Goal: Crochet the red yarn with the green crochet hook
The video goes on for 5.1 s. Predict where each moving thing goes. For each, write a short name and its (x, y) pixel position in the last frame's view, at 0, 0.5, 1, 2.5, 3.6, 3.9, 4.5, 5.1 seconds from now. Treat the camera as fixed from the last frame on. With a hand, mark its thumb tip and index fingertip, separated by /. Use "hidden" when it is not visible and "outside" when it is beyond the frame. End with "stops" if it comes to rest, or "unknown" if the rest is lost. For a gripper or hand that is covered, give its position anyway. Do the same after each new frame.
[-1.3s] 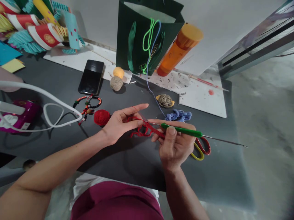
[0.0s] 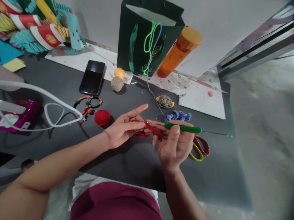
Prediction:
green crochet hook: (183, 128) (170, 127) (175, 129) (183, 123) (158, 140) (181, 133) (164, 133) (178, 130)
right hand: (173, 125)/(169, 123) (158, 124)/(157, 123) (161, 126)/(160, 124) (173, 122)/(170, 122) (147, 131)/(146, 126) (167, 130)/(165, 125) (151, 128)/(152, 125) (164, 128)/(163, 125)

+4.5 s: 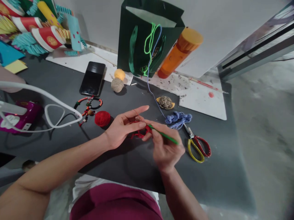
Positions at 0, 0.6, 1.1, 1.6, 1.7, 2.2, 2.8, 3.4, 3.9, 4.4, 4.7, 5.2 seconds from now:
green crochet hook: (164, 134) (178, 131) (165, 126) (177, 122) (178, 123) (184, 126) (175, 136) (173, 136) (172, 125) (156, 141) (170, 130) (176, 123)
left hand: (147, 124)/(148, 108) (146, 125)/(149, 109) (151, 130)/(153, 111) (148, 128)/(152, 110) (148, 127)/(152, 110) (147, 126)/(151, 110) (146, 128)/(150, 112) (147, 126)/(150, 111) (148, 127)/(151, 110) (147, 124)/(148, 108) (146, 126)/(149, 111) (146, 130)/(152, 114)
right hand: (151, 130)/(152, 127) (164, 129)/(163, 127) (159, 123)/(156, 125) (173, 119)/(166, 122) (174, 119)/(168, 122) (175, 124)/(170, 125) (159, 131)/(157, 128) (159, 131)/(158, 127) (165, 122)/(160, 124) (145, 132)/(144, 129) (157, 127)/(155, 125) (171, 121)/(165, 122)

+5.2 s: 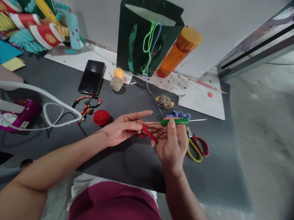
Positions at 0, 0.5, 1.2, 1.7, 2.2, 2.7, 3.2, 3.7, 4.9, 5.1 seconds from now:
green crochet hook: (175, 122) (167, 122) (177, 121) (178, 127) (157, 138) (178, 124) (169, 129) (174, 132) (176, 122) (178, 121)
left hand: (145, 128)/(151, 113) (148, 127)/(152, 110) (146, 126)/(150, 108) (146, 123)/(148, 108) (146, 123)/(148, 107) (144, 124)/(149, 109) (147, 125)/(149, 109) (145, 125)/(147, 107) (148, 127)/(151, 110) (147, 127)/(151, 110)
right hand: (169, 120)/(164, 121) (162, 119)/(158, 121) (171, 119)/(166, 121) (165, 125)/(162, 125) (145, 131)/(145, 127) (173, 122)/(167, 122) (157, 126)/(154, 124) (160, 127)/(157, 125) (171, 120)/(165, 120) (173, 120)/(166, 121)

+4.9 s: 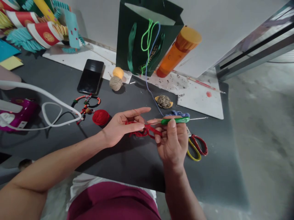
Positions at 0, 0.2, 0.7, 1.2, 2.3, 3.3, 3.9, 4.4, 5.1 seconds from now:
green crochet hook: (175, 121) (177, 121) (182, 125) (183, 129) (181, 132) (169, 133) (164, 135) (169, 124) (170, 130)
left hand: (147, 127)/(150, 110) (147, 126)/(150, 110) (147, 126)/(149, 108) (147, 124)/(148, 108) (147, 123)/(147, 107) (146, 121)/(145, 105) (145, 123)/(148, 111) stops
right hand: (170, 119)/(164, 120) (172, 119)/(166, 121) (174, 123)/(170, 124) (171, 127)/(168, 127) (165, 128)/(162, 124) (155, 127)/(153, 124) (150, 130)/(151, 125) (164, 120)/(160, 122) (158, 127)/(156, 124)

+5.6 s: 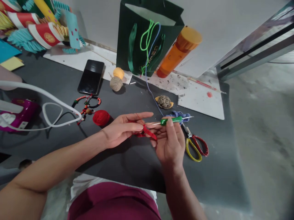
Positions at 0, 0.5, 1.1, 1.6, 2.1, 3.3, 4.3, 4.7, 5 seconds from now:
green crochet hook: (172, 120) (170, 121) (176, 121) (180, 125) (176, 131) (181, 131) (158, 138) (174, 131) (178, 124)
left hand: (147, 129)/(150, 114) (147, 126)/(151, 112) (146, 126)/(150, 111) (146, 125)/(149, 110) (146, 125)/(149, 110) (145, 125)/(148, 107) (145, 125)/(147, 106) (146, 127)/(148, 104) (146, 128)/(150, 109)
right hand: (167, 118)/(160, 120) (166, 119)/(159, 121) (172, 119)/(165, 120) (171, 123)/(168, 124) (161, 127)/(160, 125) (167, 129)/(165, 125) (145, 131)/(147, 128) (162, 128)/(161, 126) (170, 124)/(163, 122)

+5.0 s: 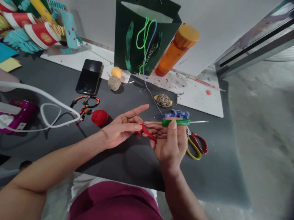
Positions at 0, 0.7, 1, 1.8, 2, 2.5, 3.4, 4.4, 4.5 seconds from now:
green crochet hook: (176, 123) (174, 120) (176, 119) (169, 133) (156, 139) (180, 125) (165, 131) (169, 121) (170, 121)
right hand: (169, 122)/(162, 121) (168, 117)/(162, 119) (173, 117)/(166, 121) (155, 129)/(154, 126) (145, 129)/(143, 126) (174, 122)/(167, 123) (154, 127)/(152, 124) (165, 119)/(159, 121) (166, 119)/(159, 121)

